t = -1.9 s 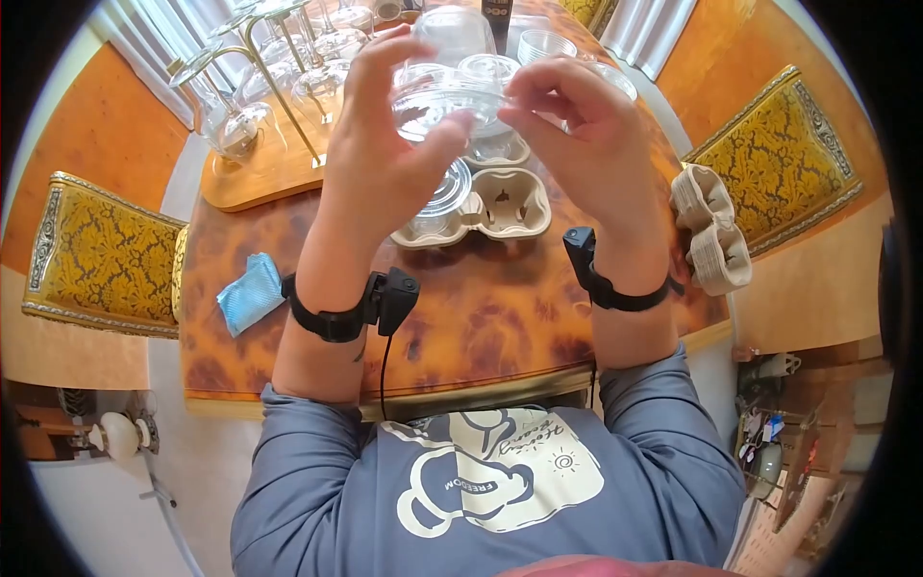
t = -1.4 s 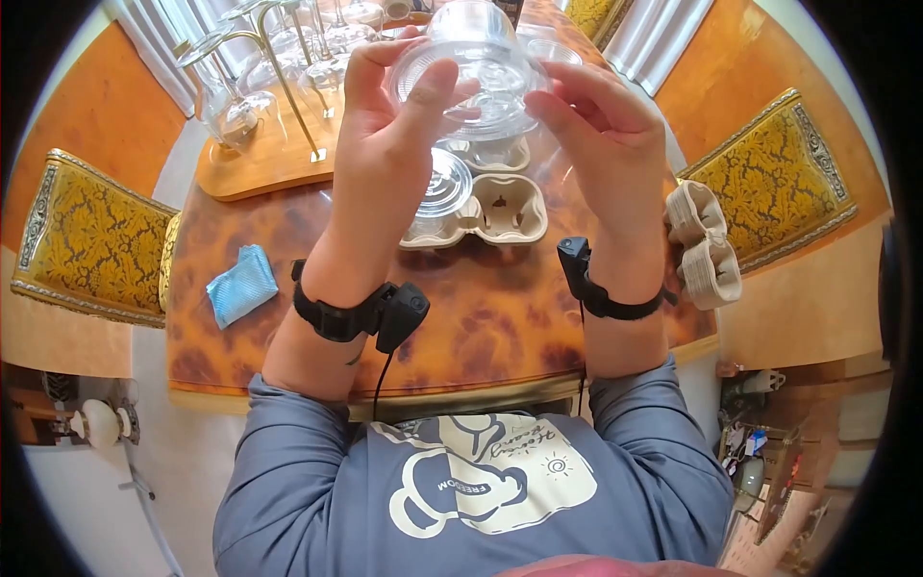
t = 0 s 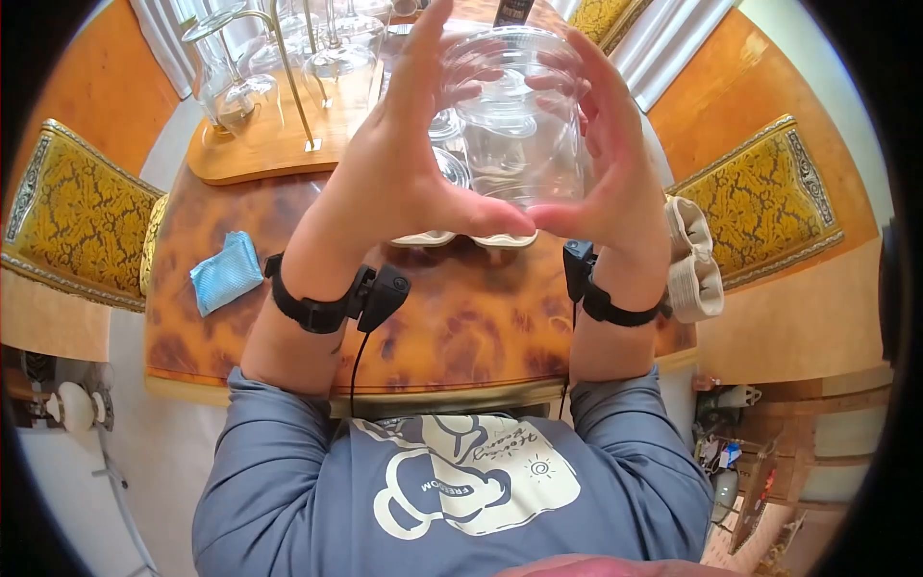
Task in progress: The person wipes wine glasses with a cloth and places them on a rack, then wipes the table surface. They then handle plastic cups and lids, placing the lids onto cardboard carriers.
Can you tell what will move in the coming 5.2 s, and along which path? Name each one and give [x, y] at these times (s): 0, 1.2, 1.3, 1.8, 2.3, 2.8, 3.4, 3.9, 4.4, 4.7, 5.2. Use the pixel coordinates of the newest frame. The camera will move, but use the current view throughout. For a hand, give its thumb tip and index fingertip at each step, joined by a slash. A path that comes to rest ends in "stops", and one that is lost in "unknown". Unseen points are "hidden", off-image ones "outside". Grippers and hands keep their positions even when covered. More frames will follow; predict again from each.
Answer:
clear plastic cup with lid: [511, 115] [510, 185] [508, 193] stops
two-slot cardboard carrier: [694, 257] [694, 257] [694, 257] [694, 257] [694, 257] [683, 261] [688, 250] [621, 218] [597, 225] [598, 225] [615, 222]
left hand: [528, 221]/outside [494, 203]/[482, 124] [487, 198]/[468, 135] [437, 187]/[452, 136] [456, 172]/[446, 130] [471, 178]/[462, 136] [476, 180]/[473, 141] [471, 180]/[470, 142] [479, 182]/[475, 142] [543, 101]/[543, 95] [544, 67]/[549, 71]
right hand: [511, 222]/[569, 35] [509, 220]/[529, 187] [504, 224]/[523, 193] [518, 228]/[512, 188] [560, 207]/[568, 177] [675, 230]/[671, 229] [699, 220]/[698, 210] [600, 230]/[591, 220] [570, 260]/[581, 251] [595, 238]/[602, 225] [661, 126]/[656, 124]

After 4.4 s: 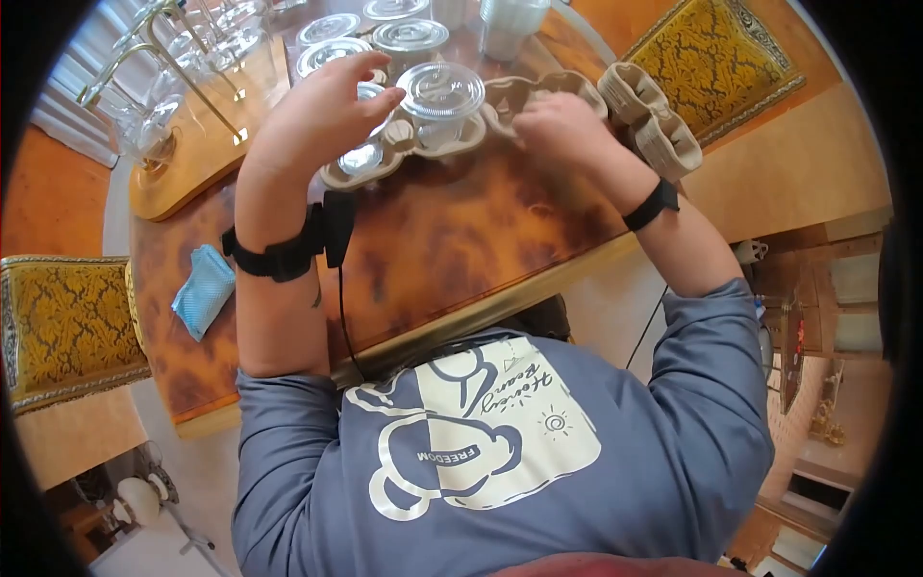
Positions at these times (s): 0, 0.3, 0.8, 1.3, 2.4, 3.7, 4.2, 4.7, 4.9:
two-slot cardboard carrier: [542, 104] [563, 88] [520, 101] stops
clear plastic cup: hidden hidden outside outside [348, 2] outside outside [393, 5] [396, 18]
clear plastic lid: hidden hidden hidden hidden outside outside [346, 4] outside outside
left hand: [397, 94]/[382, 61] [438, 1]/outside outside outside [337, 16]/outside outside outside [383, 10]/outside [387, 9]/outside
right hand: [526, 145]/[534, 132] [541, 112]/[544, 98] outside outside outside [390, 5]/outside [409, 4]/outside outside [413, 13]/outside

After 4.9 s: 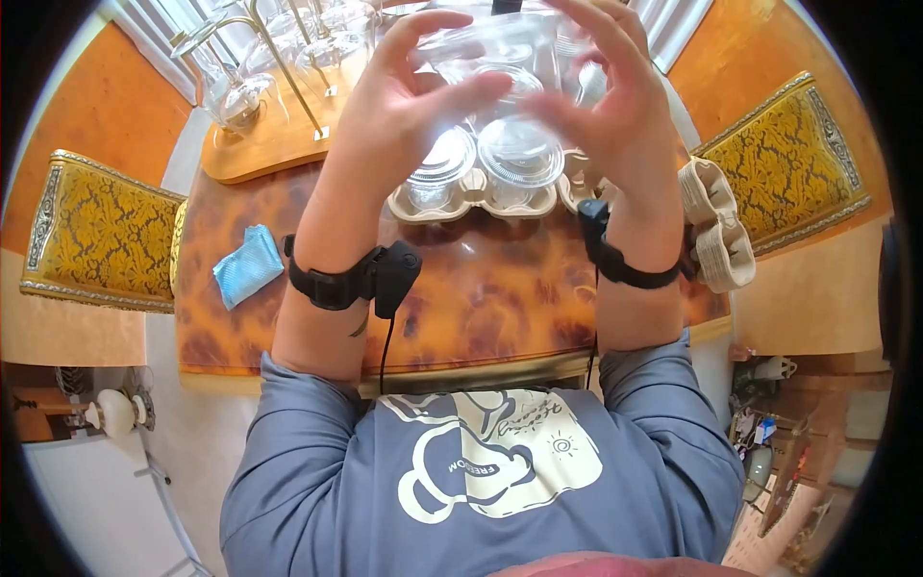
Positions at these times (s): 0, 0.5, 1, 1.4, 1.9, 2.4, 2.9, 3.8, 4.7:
clear plastic cup: [498, 75] [541, 93] [604, 133] [598, 172] [605, 169] stops
clear plastic lid: [495, 38] [537, 34] [612, 104] [602, 155] [609, 160] stops
clear plastic cup: hidden hidden hidden hidden hidden [552, 39] outside [512, 61] [517, 63]
clear plastic lid: hidden hidden hidden hidden hidden hidden hidden [649, 46] [640, 67]
left hand: [489, 73]/[464, 28] [532, 178]/[462, 1] [552, 218]/[522, 81] [539, 212]/[531, 166] [535, 200]/[535, 153] [525, 195]/[522, 150] [530, 190]/[525, 145] [525, 74]/[481, 33] [534, 91]/[480, 37]
right hand: [514, 82]/[538, 17] [534, 179]/[582, 19] [642, 166]/[637, 138] [611, 198]/[612, 174] [611, 100]/[618, 90] [566, 40]/[563, 37] [565, 10]/[569, 6] [641, 56]/[646, 61] [620, 74]/[630, 72]

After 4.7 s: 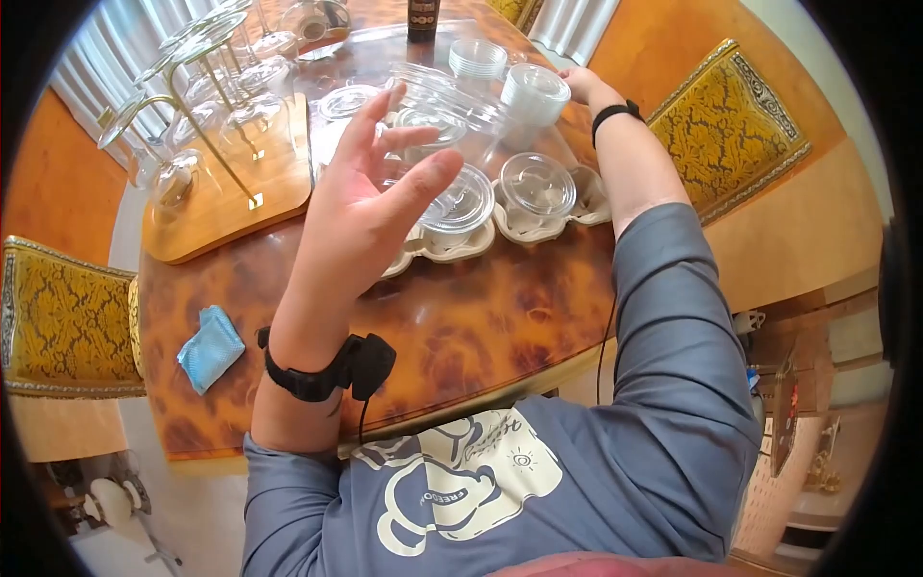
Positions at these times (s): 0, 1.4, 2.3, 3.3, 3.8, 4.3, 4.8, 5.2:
clear plastic cup: [437, 123] [369, 108] [365, 110] [361, 130] [411, 97] [455, 174] [487, 225] [523, 216]
clear plastic lid: [560, 75] [387, 84] [357, 136] [357, 141] [411, 91] [464, 143] [500, 199] [542, 167]
left hand: [458, 157]/[397, 94] [384, 170]/[309, 63] [273, 119]/[262, 95] [244, 113]/[307, 80] [418, 149]/[353, 58] [475, 197]/[400, 95] [500, 230]/[458, 130] [509, 305]/[490, 147]
right hand: [541, 86]/[551, 82] [425, 144]/[416, 73] [413, 176]/[409, 102] [421, 172]/[408, 81] [485, 114]/[482, 45] [520, 152]/[506, 105] [491, 263]/[515, 168] [522, 311]/[607, 148]

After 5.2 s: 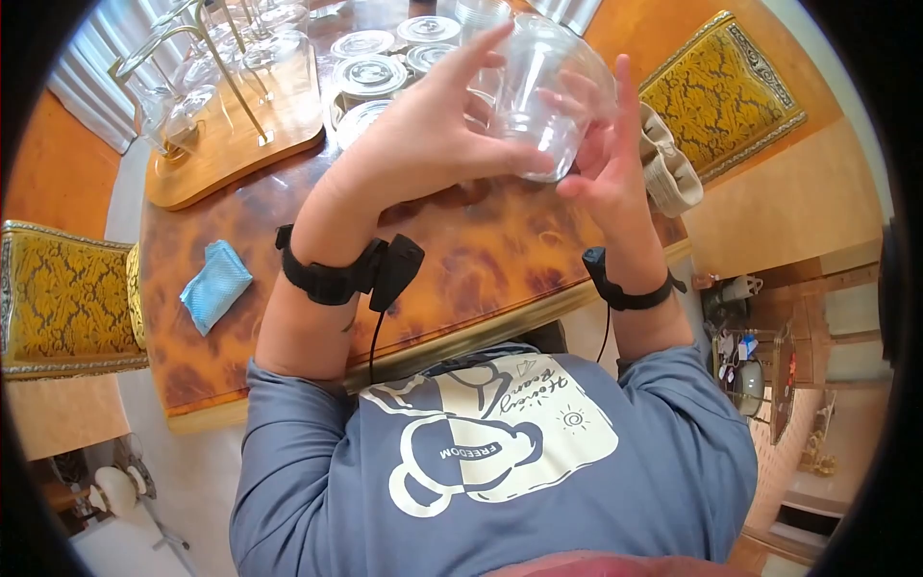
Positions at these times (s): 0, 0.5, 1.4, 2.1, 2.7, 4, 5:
two-slot cardboard carrier: [560, 145] [560, 145] [560, 145] [560, 145] [566, 156] [541, 123] [546, 111]
clear plastic cup: [545, 101] [563, 141] [608, 108] [592, 118] [588, 122] [578, 91] [578, 91]
clear plastic lid: [560, 61] [573, 102] [616, 93] [599, 108] [594, 115] [583, 83] [583, 83]
left hand: [538, 173]/[512, 50] [556, 197]/[566, 68] [568, 194]/[580, 127] [551, 191]/[564, 149] [542, 185]/[553, 149] [537, 200]/[542, 161] [562, 178]/[566, 170]
right hand: [550, 181]/[611, 57] [570, 226]/[626, 93] [603, 120]/[636, 95] [593, 141]/[610, 118] [577, 161]/[564, 108] [550, 118]/[538, 69] [643, 143]/[646, 141]

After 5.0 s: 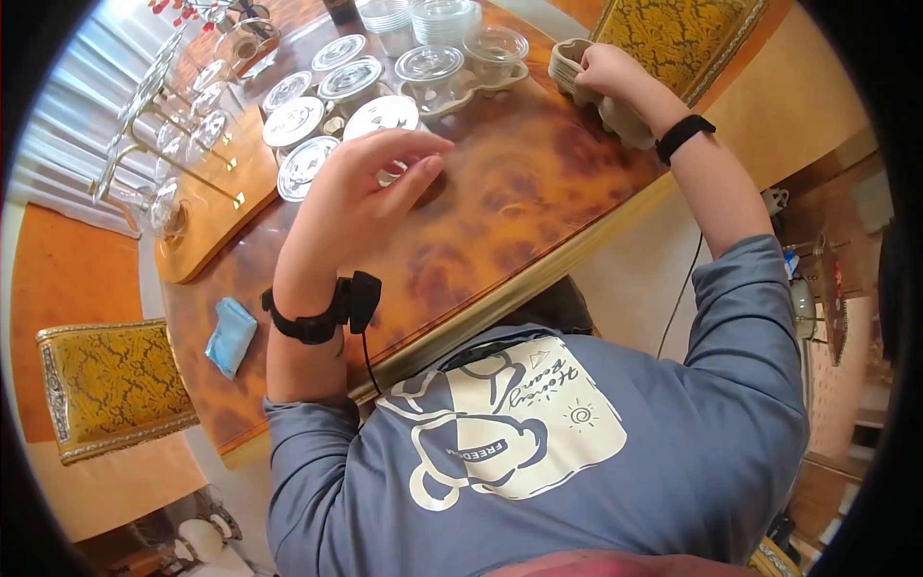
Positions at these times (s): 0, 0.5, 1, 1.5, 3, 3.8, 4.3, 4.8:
two-slot cardboard carrier: [600, 91] [588, 93] [578, 84] [594, 85] [518, 146] [506, 158] stops
clear plastic cup: hidden hidden hidden hidden [393, 11] [401, 4] outside [333, 43]
left hand: [435, 161]/[444, 150] [424, 181]/[435, 161] [439, 194]/[450, 174] [460, 206]/[471, 186] [391, 106]/[385, 107] [379, 17]/[377, 18] outside [294, 99]/[299, 77]
right hand: [584, 81]/[589, 77] [586, 74]/[585, 69] [592, 79]/[589, 66] [610, 78]/[603, 71] [540, 172]/[543, 172] outside [452, 5]/[463, 2] outside

